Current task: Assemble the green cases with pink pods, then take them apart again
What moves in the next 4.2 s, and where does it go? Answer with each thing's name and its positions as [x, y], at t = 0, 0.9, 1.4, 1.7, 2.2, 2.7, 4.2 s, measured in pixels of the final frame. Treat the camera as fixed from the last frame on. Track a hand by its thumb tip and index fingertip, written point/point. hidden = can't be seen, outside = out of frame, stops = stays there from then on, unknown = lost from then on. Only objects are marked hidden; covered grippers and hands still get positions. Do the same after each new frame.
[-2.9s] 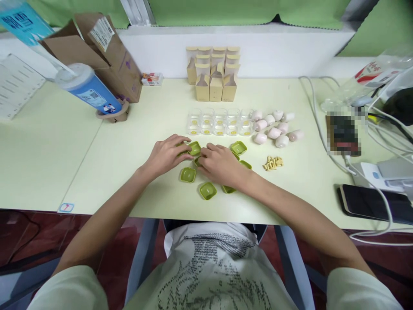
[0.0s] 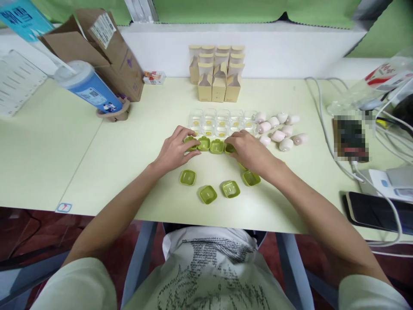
green square case lid: [188, 177] [188, 177] [188, 177] [188, 177] [188, 177] [188, 177] [201, 186]
green square case lid: [208, 194] [208, 194] [208, 194] [208, 194] [208, 194] [208, 194] [215, 188]
green square case lid: hidden [242, 166] [242, 166] [242, 166] [242, 166] [242, 166] [249, 178]
green square case lid: [250, 177] [250, 177] [250, 177] [250, 177] [250, 177] [250, 177] [267, 173]
left hand: [202, 151]/[199, 144] [207, 154]/[199, 140] [206, 150]/[199, 147] [207, 148]/[200, 146] [204, 146]/[203, 142] [203, 148]/[201, 141] [215, 197]/[215, 179]
right hand: [234, 150]/[226, 146] [256, 146]/[248, 143] [237, 151]/[235, 149] [237, 146]/[237, 149] [223, 148]/[224, 147] [244, 149]/[244, 145] [255, 184]/[249, 165]

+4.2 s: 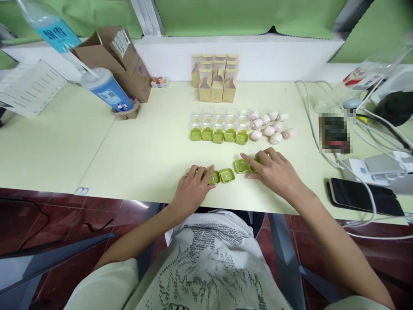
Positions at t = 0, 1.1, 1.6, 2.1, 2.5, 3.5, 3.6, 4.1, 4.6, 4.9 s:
green square case lid: [201, 175] hidden [197, 146] [194, 146] stops
green square case lid: [213, 177] [205, 149] stops
green square case lid: [226, 175] [216, 150] stops
green square case lid: [242, 165] [228, 147] stops
green square case lid: [257, 161] hidden [244, 146] stops
left hand: [212, 184]/[213, 168] [213, 154]/[198, 136] [214, 153]/[195, 128] [199, 153]/[187, 131] [199, 152]/[190, 134] [175, 148]/[178, 150] [176, 151]/[179, 151] [179, 153]/[182, 154] stops
right hand: [248, 173]/[243, 156] [228, 153]/[227, 139] [224, 152]/[234, 136] [236, 152]/[244, 134] [237, 147]/[243, 132] [265, 159]/[262, 159] [261, 162]/[258, 162] [259, 164]/[256, 167] [255, 164]/[254, 165] [252, 165]/[254, 170]

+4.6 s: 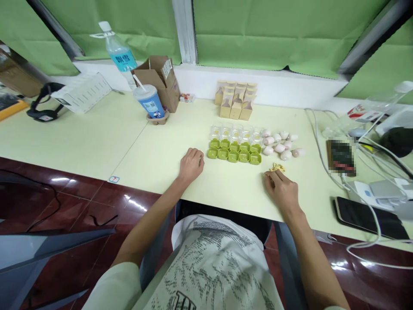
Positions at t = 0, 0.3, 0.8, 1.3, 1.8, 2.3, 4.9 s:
left hand: [200, 158]/[203, 159] [201, 158]/[203, 159] [201, 158]/[204, 160] [201, 161]/[205, 160] [205, 162]/[207, 165] [205, 165]/[207, 167] [216, 127]/[214, 115]
right hand: [266, 174]/[266, 176] [264, 175]/[265, 180] [265, 175]/[265, 179] [264, 179]/[265, 177] [267, 177]/[265, 180] [265, 178]/[264, 179] [251, 127]/[249, 121]

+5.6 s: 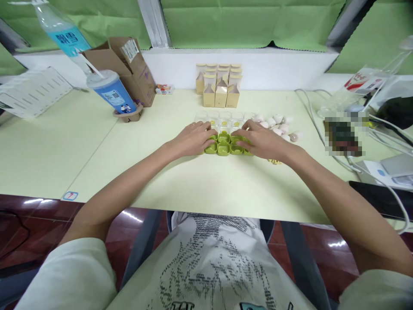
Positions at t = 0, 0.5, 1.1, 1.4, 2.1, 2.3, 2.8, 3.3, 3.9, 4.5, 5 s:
green square case lid: hidden hidden hidden hidden [194, 152] [195, 152] [196, 153] [197, 155] [197, 156] [194, 156] [216, 132]
green square case lid: [212, 138] [212, 144] [212, 153] hidden hidden hidden [209, 154] [208, 157] stops
green square case lid: [224, 138] [222, 142] [224, 158] stops
green square case lid: [236, 138] [233, 138] [235, 154] stops
green square case lid: [210, 148] [210, 151] [209, 167] [210, 168] [209, 167] [209, 167] [209, 167] [210, 171] stops
green square case lid: [223, 149] [222, 153] [224, 171] stops
green square case lid: [236, 149] [235, 152] [239, 168] stops
left hand: [212, 140]/[214, 136] [210, 143]/[212, 147] [211, 160]/[211, 160] [216, 161]/[214, 158] [225, 160]/[225, 163] [227, 161]/[226, 163] [197, 162]/[200, 161] [198, 161]/[199, 161] [192, 155]/[201, 148] [193, 163]/[190, 161] [218, 145]/[218, 122]
right hand: [238, 141]/[232, 135] [231, 146]/[229, 148] [242, 160]/[226, 154] [239, 164]/[228, 158] [255, 161]/[251, 165] [253, 162]/[249, 164] [226, 160]/[220, 155] [210, 159]/[210, 164] [279, 160]/[276, 157] [285, 158]/[278, 155] [247, 124]/[244, 125]

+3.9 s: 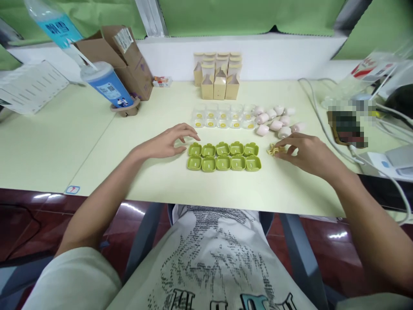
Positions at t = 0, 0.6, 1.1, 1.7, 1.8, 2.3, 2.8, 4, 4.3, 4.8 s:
green square case lid: [195, 150] [192, 150] [212, 124] [208, 128] [206, 127] [209, 131] [221, 147] [226, 146] stops
left hand: [189, 149]/[199, 142] [190, 157]/[187, 155] [214, 138]/[215, 114] [214, 140]/[210, 121] [214, 138]/[209, 121] [215, 141]/[215, 122] [226, 158]/[230, 137] [227, 159]/[232, 134] [221, 145]/[227, 129] [223, 134]/[216, 142]
right hand: [279, 152]/[275, 150] [284, 150]/[277, 147] [243, 115]/[241, 116] [269, 145]/[272, 145] [274, 145]/[273, 145] [271, 119]/[273, 123] [226, 148]/[222, 156] [223, 149]/[223, 139] [226, 144]/[226, 136] [224, 147]/[225, 137]

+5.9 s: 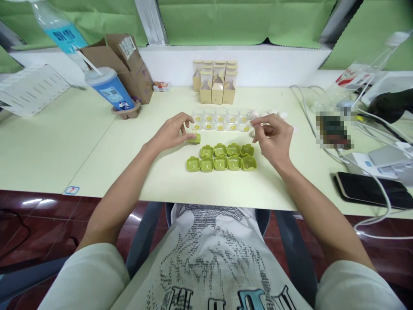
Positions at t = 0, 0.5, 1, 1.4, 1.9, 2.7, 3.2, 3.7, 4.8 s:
green square case lid: [206, 152] [206, 152] [206, 152] [206, 152] [207, 136] [221, 152] [225, 144] [227, 147] [224, 149]
small yellow loop: hidden hidden hidden [259, 133] [239, 137] hidden hidden hidden [218, 141]
left hand: [199, 136]/[193, 126] [197, 133]/[194, 129] [200, 146]/[207, 147] [195, 148]/[206, 154] [209, 147]/[209, 135] [225, 162]/[225, 143] [225, 153]/[221, 136] [226, 156]/[226, 138] [225, 139]/[217, 146]
right hand: [254, 122]/[251, 126] [273, 143]/[268, 140] unknown

